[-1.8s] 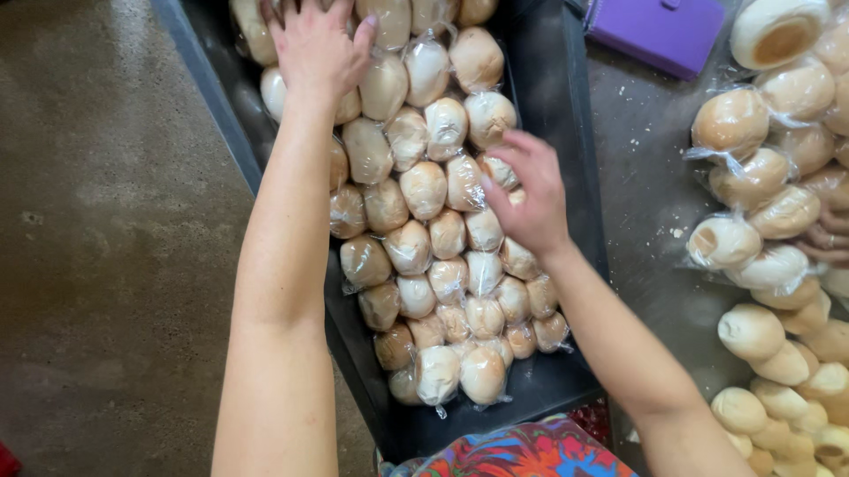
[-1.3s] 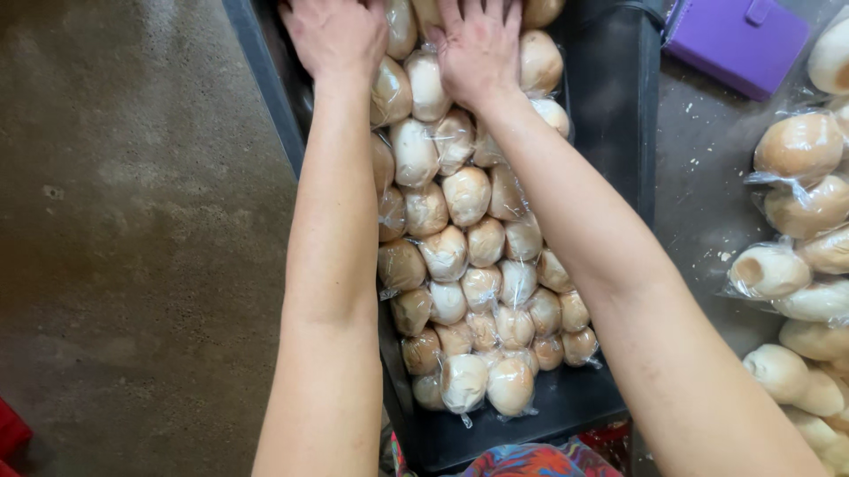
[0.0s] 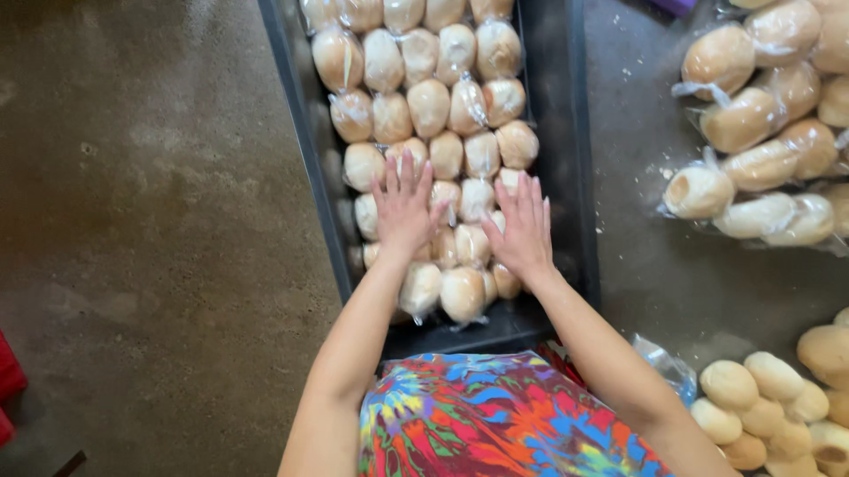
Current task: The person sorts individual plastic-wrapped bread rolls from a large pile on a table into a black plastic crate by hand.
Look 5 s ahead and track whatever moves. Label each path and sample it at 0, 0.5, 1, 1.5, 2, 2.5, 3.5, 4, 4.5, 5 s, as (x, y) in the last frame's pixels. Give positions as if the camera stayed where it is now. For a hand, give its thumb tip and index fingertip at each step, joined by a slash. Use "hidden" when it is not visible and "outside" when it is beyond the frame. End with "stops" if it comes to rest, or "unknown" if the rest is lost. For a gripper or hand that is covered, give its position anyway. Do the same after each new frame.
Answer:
wrapped pale bread roll: (698, 192) (698, 192) (669, 221) (559, 351) (501, 375) (489, 396) (514, 375) (505, 336) (463, 313) (464, 319)
wrapped whitish bread roll: (419, 289) (419, 289) (447, 267) (420, 284) (385, 347) hidden hidden (395, 378) stops
wrapped light tan bread roll: (462, 293) (462, 293) (462, 293) (462, 293) (462, 293) (462, 293) (438, 308) (446, 324) (429, 329) (428, 333)
left hand: (451, 197)/(428, 156) (455, 232)/(425, 195) (456, 285)/(437, 252) (428, 309)/(411, 266) (382, 369)/(387, 307) (420, 358)/(407, 320) (425, 324)/(435, 279) (420, 329)/(446, 304) (431, 325)/(425, 295) (403, 356)/(426, 300)
right hand: (484, 217)/(501, 179) (586, 248)/(588, 236) (669, 226)/(695, 200) (605, 361)/(544, 319) (536, 361)/(483, 351) (530, 408)/(484, 354) (544, 392)/(511, 345) (494, 346)/(511, 311) (480, 315)/(479, 300) (475, 319)/(478, 309)

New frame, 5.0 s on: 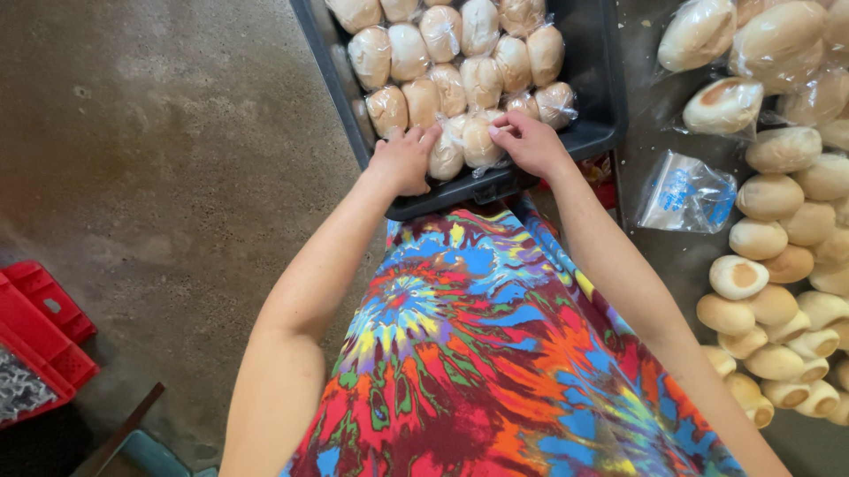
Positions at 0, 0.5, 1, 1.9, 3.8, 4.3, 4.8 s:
wrapped pale bread roll: (482, 139) (503, 128) (498, 137) (471, 152) stops
wrapped white roll with brown spot: (723, 106) (723, 106) (644, 109) (518, 136) hidden hidden hidden
wrapped cream bread roll: (695, 34) (695, 34) (695, 34) (706, 139) (536, 134) stops
left hand: (422, 188)/(439, 125) (504, 155)/(491, 106) (487, 160)/(496, 116) (524, 158)/(520, 113) (547, 146)/(532, 108) stops
right hand: (493, 133)/(496, 128) (619, 107)/(640, 100) (627, 135)/(678, 107) (686, 140)/(745, 126) unknown

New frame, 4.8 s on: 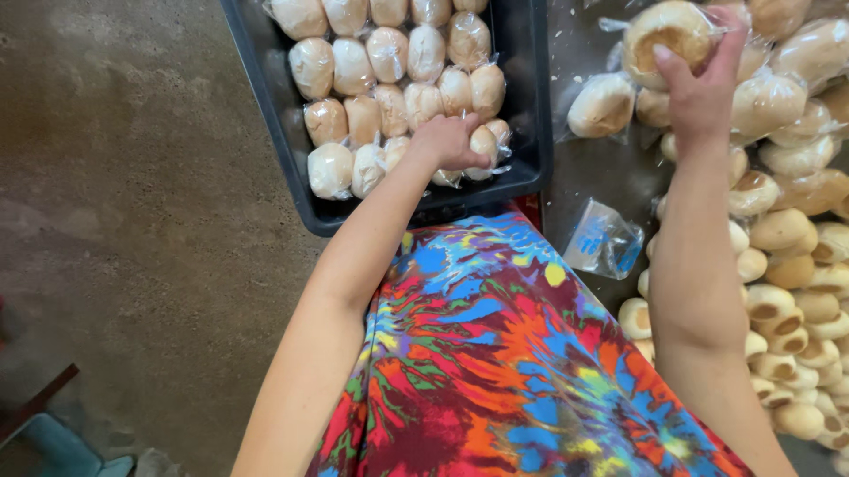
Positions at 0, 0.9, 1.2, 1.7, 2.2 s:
wrapped golden bread roll: (667, 44) (511, 166) (501, 144) stops
left hand: (486, 166)/(474, 126) (419, 143)/(398, 128) (411, 196)/(384, 158) (406, 158)/(376, 127) outside
right hand: (661, 59)/(705, 17) (496, 153)/(508, 131) (430, 167)/(433, 136) (471, 116)/(475, 97) (560, 12)/outside

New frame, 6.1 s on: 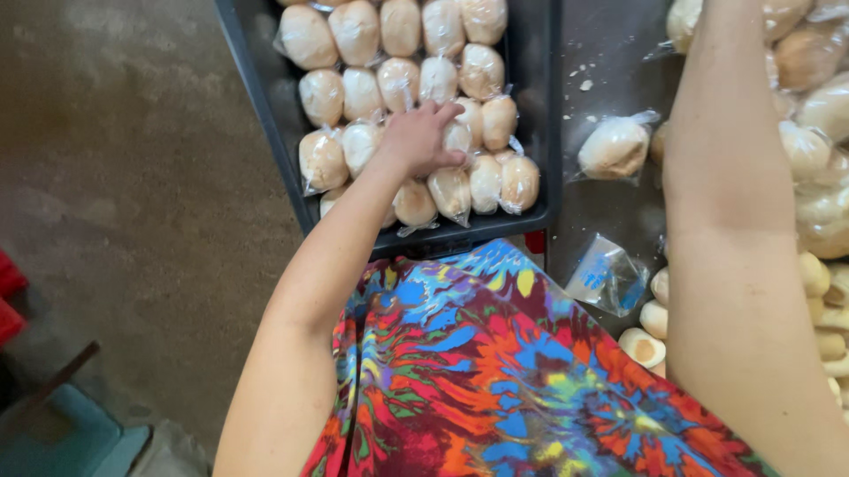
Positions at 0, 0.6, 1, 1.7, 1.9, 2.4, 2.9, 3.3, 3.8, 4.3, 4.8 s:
wrapped white bread roll: hidden (491, 107) (481, 118) (474, 118) (478, 119) (467, 124) (455, 130) stops
wrapped oval cream roll: hidden hidden hidden (667, 63) (530, 87) (498, 112) (492, 124) stops
wrapped browned bread roll: (705, 119) (705, 119) (705, 119) (705, 119) (705, 119) (705, 119) (663, 164) (632, 213) (606, 203) (570, 193) hidden
wrapped pale bread roll: (715, 174) (715, 174) (715, 174) (715, 174) (715, 174) (715, 174) (715, 174) (715, 174) (648, 228) (612, 232) (635, 245)
wrapped beige bread roll: (719, 206) (719, 206) (719, 206) (719, 206) (719, 206) (719, 206) (719, 206) (719, 206) (719, 206) (689, 215) (660, 223)
left hand: (463, 160)/(456, 110) (461, 159)/(465, 92) (489, 149)/(475, 87) (479, 140)/(480, 92) (479, 142)/(479, 92) (474, 141)/(479, 89) (544, 199)/(556, 172) (583, 234)/(618, 182) (573, 231)/(616, 194) (584, 239)/(604, 203) (601, 257)/(618, 203)

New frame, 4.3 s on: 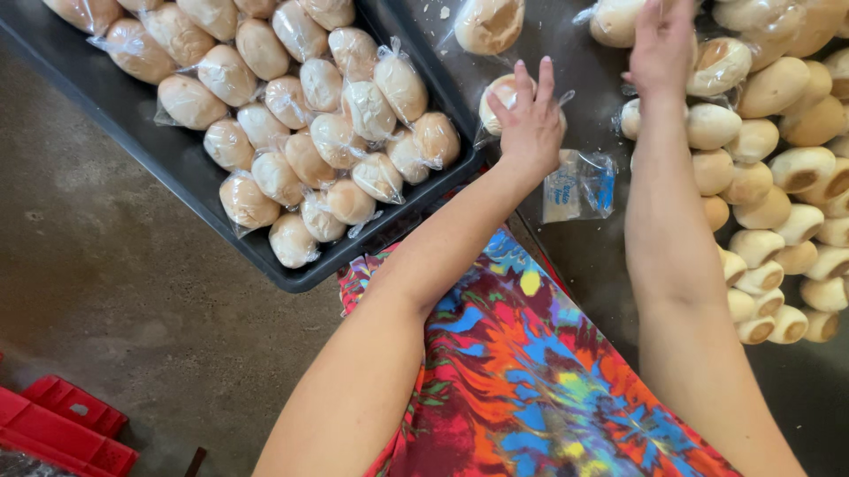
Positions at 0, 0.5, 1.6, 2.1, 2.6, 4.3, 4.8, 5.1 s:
wrapped browned bread roll: (503, 103) hidden hidden hidden (183, 136) stops
wrapped pale bread roll: (547, 117) (573, 114) hidden hidden hidden (220, 122) stops
wrapped beige bread roll: (653, 69) (624, 94) (263, 82) (251, 81) (248, 84) (254, 99) stops
wrapped light golden roll: (617, 20) (617, 20) (617, 20) (617, 20) (617, 20) (564, 69) (530, 102) (537, 110)
left hand: (548, 145)/(550, 100) (568, 154)/(561, 91) (256, 114)/(206, 80) (264, 117)/(216, 50) (266, 108)/(225, 57) unknown
right hand: (638, 18)/outside (619, 92)/(626, 71) (268, 81)/(269, 54) (256, 87)/(255, 51) unknown

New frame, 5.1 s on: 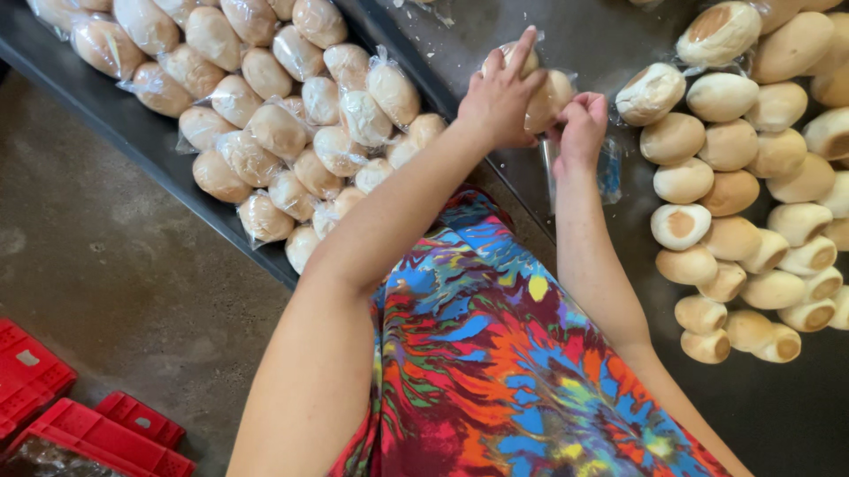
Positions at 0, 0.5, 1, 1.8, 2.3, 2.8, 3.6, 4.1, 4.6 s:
wrapped light golden roll: (548, 101) (567, 106) (545, 95) hidden hidden hidden hidden hidden hidden
cracked white bread roll: (650, 93) (648, 72) (652, 94) (322, 18) (331, 64) (336, 60) hidden hidden (360, 136)
wrapped roll with brown base: hidden hidden hidden outside outside outside (348, 37) (372, 79) (372, 79)
left hand: (527, 140)/(545, 74) (548, 132)/(556, 82) (555, 98)/(530, 58) (343, 99)/(309, 65) (362, 81)/(316, 45) (357, 81)/(326, 44) (363, 81)/(329, 35) (393, 68)/(344, 24) (455, 135)/(435, 101)
right hand: (565, 110)/(578, 100) (636, 82)/(682, 47) (640, 87)/(676, 54) (340, 34)/outside outside outside (391, 110)/(384, 84) (497, 86)/(503, 71) unknown

